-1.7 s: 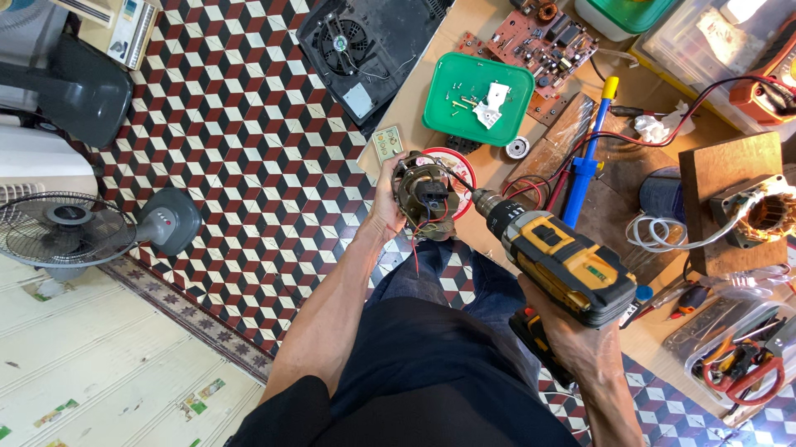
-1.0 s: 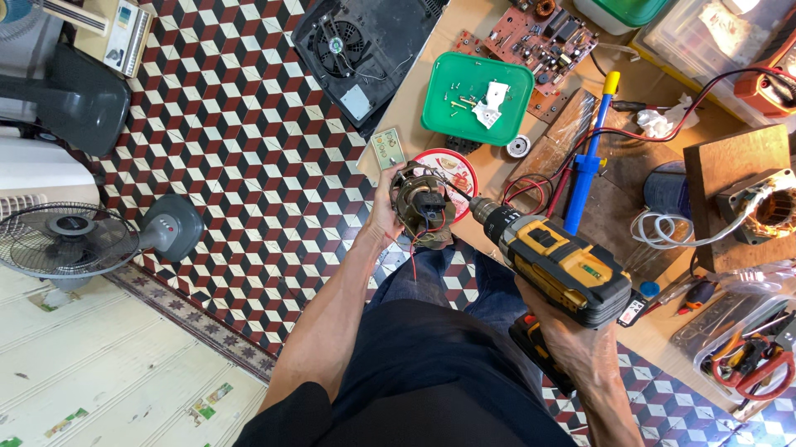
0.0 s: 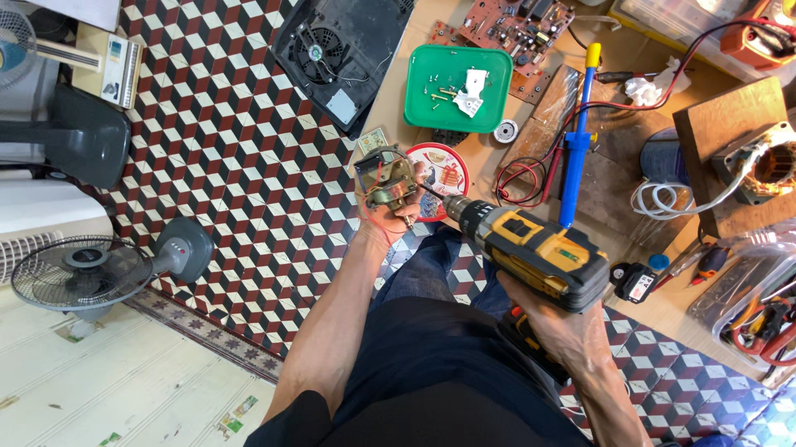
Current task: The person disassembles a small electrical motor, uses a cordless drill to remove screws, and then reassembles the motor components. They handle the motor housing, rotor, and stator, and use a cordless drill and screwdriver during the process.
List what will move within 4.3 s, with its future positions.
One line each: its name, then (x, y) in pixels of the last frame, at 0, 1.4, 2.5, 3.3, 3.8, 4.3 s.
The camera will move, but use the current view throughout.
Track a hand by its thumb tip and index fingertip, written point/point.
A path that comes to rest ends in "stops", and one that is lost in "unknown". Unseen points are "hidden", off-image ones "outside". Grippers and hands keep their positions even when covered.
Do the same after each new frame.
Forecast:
yellow and black cordless drill: (537, 255) (521, 251) (557, 249) (581, 258) outside outside
motor end housing with gearbox and red wires: (383, 174) (383, 173) (409, 172) (418, 172) (428, 183) (431, 186)
metal motor end housing with pivot pin: (391, 197) (389, 198) (394, 177) (402, 175) (411, 181) (414, 186)
left hand: (372, 165)/(406, 159) (354, 169)/(405, 162) (378, 152)/(416, 157) (383, 152)/(420, 159) (396, 158)/(420, 156) (402, 163)/(417, 159)
right hand: (503, 281)/(513, 253) (494, 278)/(500, 254) (518, 268)/(522, 256) (542, 274)/(543, 270) outside outside

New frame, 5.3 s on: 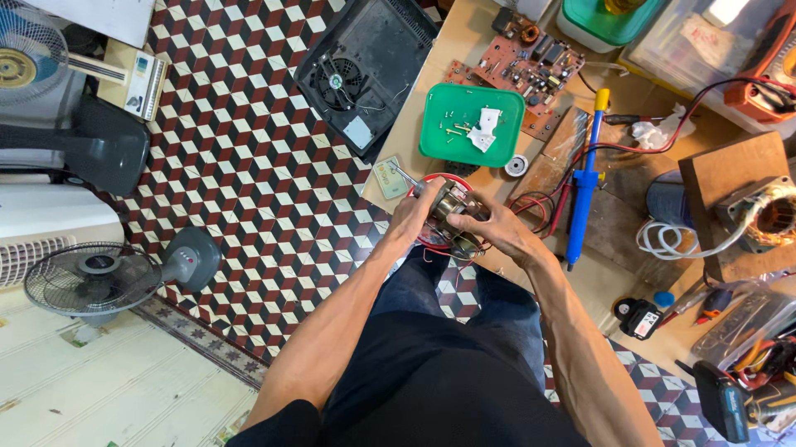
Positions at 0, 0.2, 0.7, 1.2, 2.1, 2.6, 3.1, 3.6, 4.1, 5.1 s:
left hand: (434, 182)/(441, 204) (438, 181)/(444, 203) (443, 181)/(445, 208) (442, 184)/(448, 208) (440, 176)/(429, 218) (439, 178)/(436, 209) (442, 183)/(433, 215) (441, 186)/(430, 218) (453, 195)/(438, 215) (449, 195)/(431, 218)
right hand: (452, 220)/(462, 193) (448, 222)/(456, 202) (456, 219)/(463, 205) (469, 217)/(469, 216) (450, 214)/(449, 206) (449, 214)/(451, 208) (451, 219)/(455, 212) (451, 221)/(452, 215) stops

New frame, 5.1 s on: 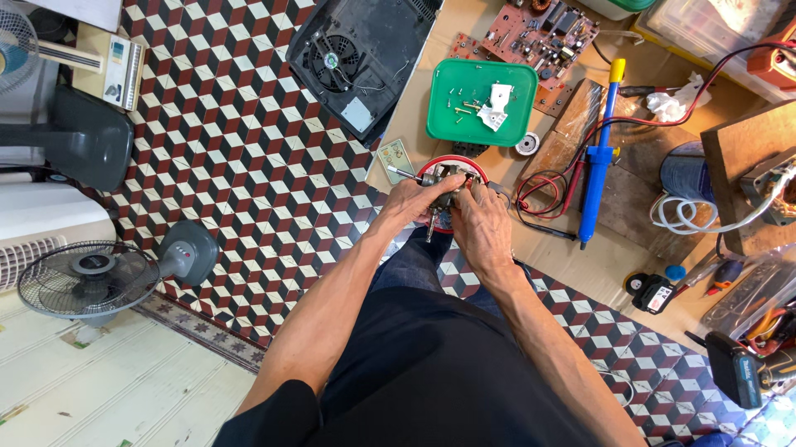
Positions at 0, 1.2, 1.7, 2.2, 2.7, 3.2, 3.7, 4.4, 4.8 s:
motor end housing with gearbox and red wires: hidden (479, 215) (475, 216) (478, 213) (473, 207) (471, 202) (476, 201) (468, 198) (456, 207)
metal motor end housing with pivot pin: (438, 189) (438, 190) (440, 191) (434, 188) (434, 182) (424, 173) (406, 166) (392, 158) (452, 160)
motor rotor with steel shaft: hidden (455, 198) (455, 201) (449, 195) (450, 190) (442, 183) (422, 174) (410, 162) (472, 175)
left hand: (454, 180)/(435, 204) (444, 196)/(444, 194) (447, 202)/(443, 190) (436, 188)/(433, 185) (436, 181)/(430, 184) (425, 169)/(428, 175) (403, 162)/(418, 169) (361, 147)/(405, 153) (435, 148)/(468, 146)
right hand: (455, 212)/(460, 202) (472, 172)/(464, 170) (462, 183)/(462, 179) (462, 171)/(460, 172) (455, 233)/(492, 177) (458, 223)/(486, 175) (464, 225)/(493, 178) (454, 226)/(488, 169) (491, 222)/(538, 163)

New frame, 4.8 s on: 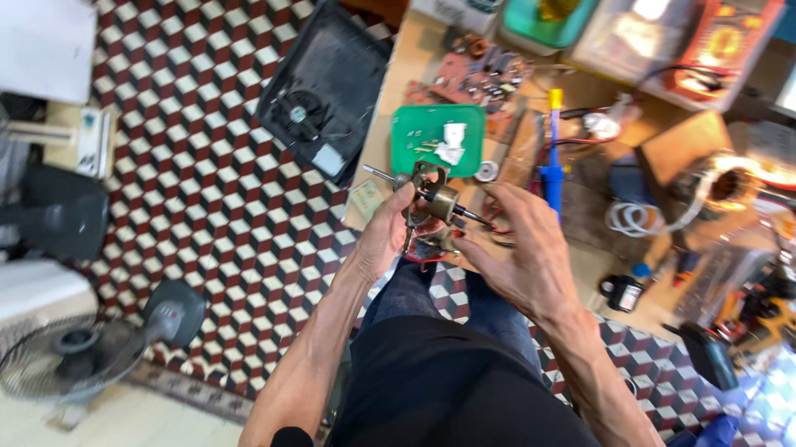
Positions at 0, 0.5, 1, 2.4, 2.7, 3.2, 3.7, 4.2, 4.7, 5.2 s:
metal motor end housing with pivot pin: (423, 192) (609, 223) (769, 290) (718, 292) (701, 286) (710, 282) (707, 270) (676, 246) (611, 194) (621, 163)
motor rotor with steel shaft: (443, 204) (650, 259) outside (748, 297) (736, 292) (739, 285) (730, 273) (685, 239) (616, 185) (634, 165)
left hand: (406, 186)/(435, 178) (597, 216)/(614, 226) (746, 271)/(780, 280) (696, 271)/(747, 284) (672, 267)/(732, 286) (687, 270)/(724, 278) (681, 256)/(721, 267) (639, 225)/(695, 249) (579, 170)/(628, 191) (601, 140)/(625, 168)
right hand: (465, 243)/(495, 188) (646, 277)/(658, 243) outside (747, 334)/(775, 281) (735, 330)/(762, 281) (731, 319)/(756, 277) (723, 304)/(756, 261) (757, 265)/outside (684, 225)/(763, 173) (687, 221)/(760, 172)

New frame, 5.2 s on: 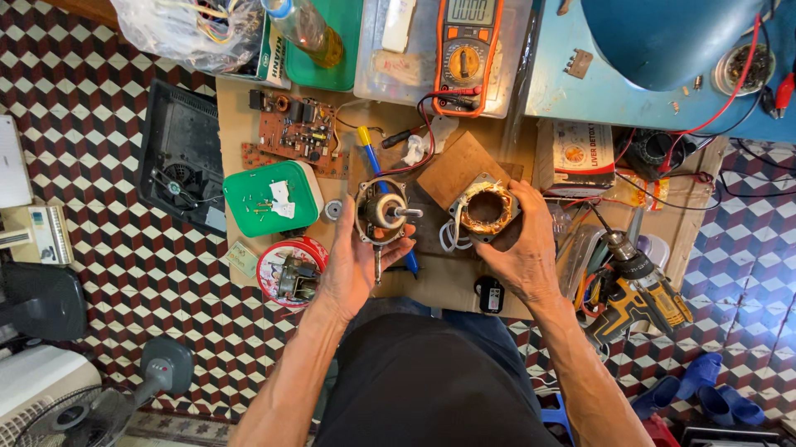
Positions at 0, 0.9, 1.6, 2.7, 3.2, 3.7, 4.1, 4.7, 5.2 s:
metal motor end housing with pivot pin: (378, 212) (385, 222) (384, 236) (391, 270) (406, 273) (406, 263) (406, 255) (404, 253) (435, 254)
motor rotor with steel shaft: (391, 211) (399, 220) (397, 232) (403, 266) (418, 269) (417, 261) (421, 256) (410, 253) (464, 266)
copper-wound stator with white cable: (485, 209) (482, 214) (509, 229) (510, 238) (523, 239) (524, 251) (514, 253) (560, 289) (550, 284)
left hand: (341, 204)/(392, 211) (357, 217)/(399, 219) (354, 234)/(397, 230) (360, 271)/(405, 264) (376, 272)/(417, 264) (378, 264)/(419, 258) (381, 257)/(416, 254) (355, 253)/(427, 245) (440, 289)/(437, 244)
right hand: (476, 239)/(514, 186) (474, 249)/(512, 191) (489, 265)/(536, 208) (497, 271)/(532, 211) (513, 271)/(555, 214) (517, 288)/(562, 216) (498, 274)/(529, 212) (555, 312)/(572, 234) (557, 311)/(557, 234)

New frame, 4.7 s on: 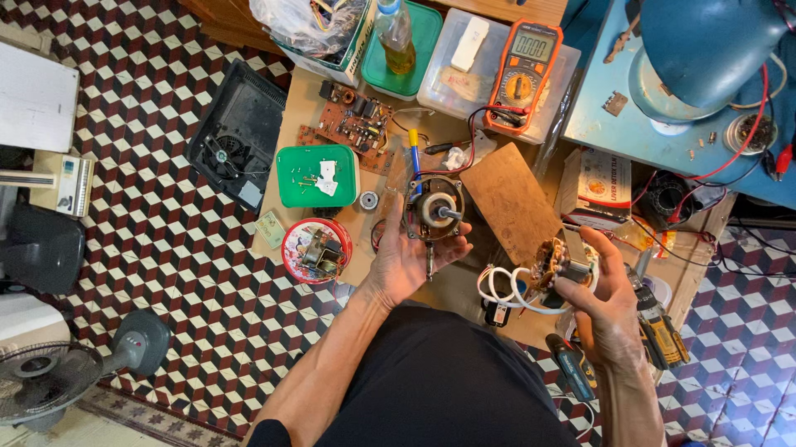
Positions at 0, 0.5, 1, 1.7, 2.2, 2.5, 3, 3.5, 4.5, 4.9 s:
metal motor end housing with pivot pin: (434, 209) (466, 207) (455, 212) (476, 217) (427, 210) (411, 208) (428, 215) (481, 234) (425, 263) (368, 242)
motor rotor with steel shaft: (439, 210) (488, 222) (477, 220) (496, 229) (448, 218) (424, 211) (440, 216) (502, 246) (458, 270) (415, 257)
copper-wound stator with white cable: (566, 268) (557, 251) (543, 248) (526, 240) (539, 260) (531, 218) (510, 208) (516, 200) stops
left hand: (393, 196)/(454, 209) (467, 227)/(465, 208) (448, 217)/(463, 211) (472, 235)/(476, 225) (419, 211)/(436, 209) (380, 195)/(423, 207) (385, 200)/(450, 217) (466, 237)/(486, 232) (423, 282)/(436, 260) (353, 243)/(381, 243)
right hand: (559, 285)/(583, 228) (563, 273)/(572, 219) (537, 264)/(555, 219) (518, 255)/(533, 216) (531, 262)/(542, 236) (508, 228)/(549, 194) (484, 220)/(523, 177) (499, 274)/(520, 224) (457, 285)/(460, 256) (411, 265)/(418, 248)

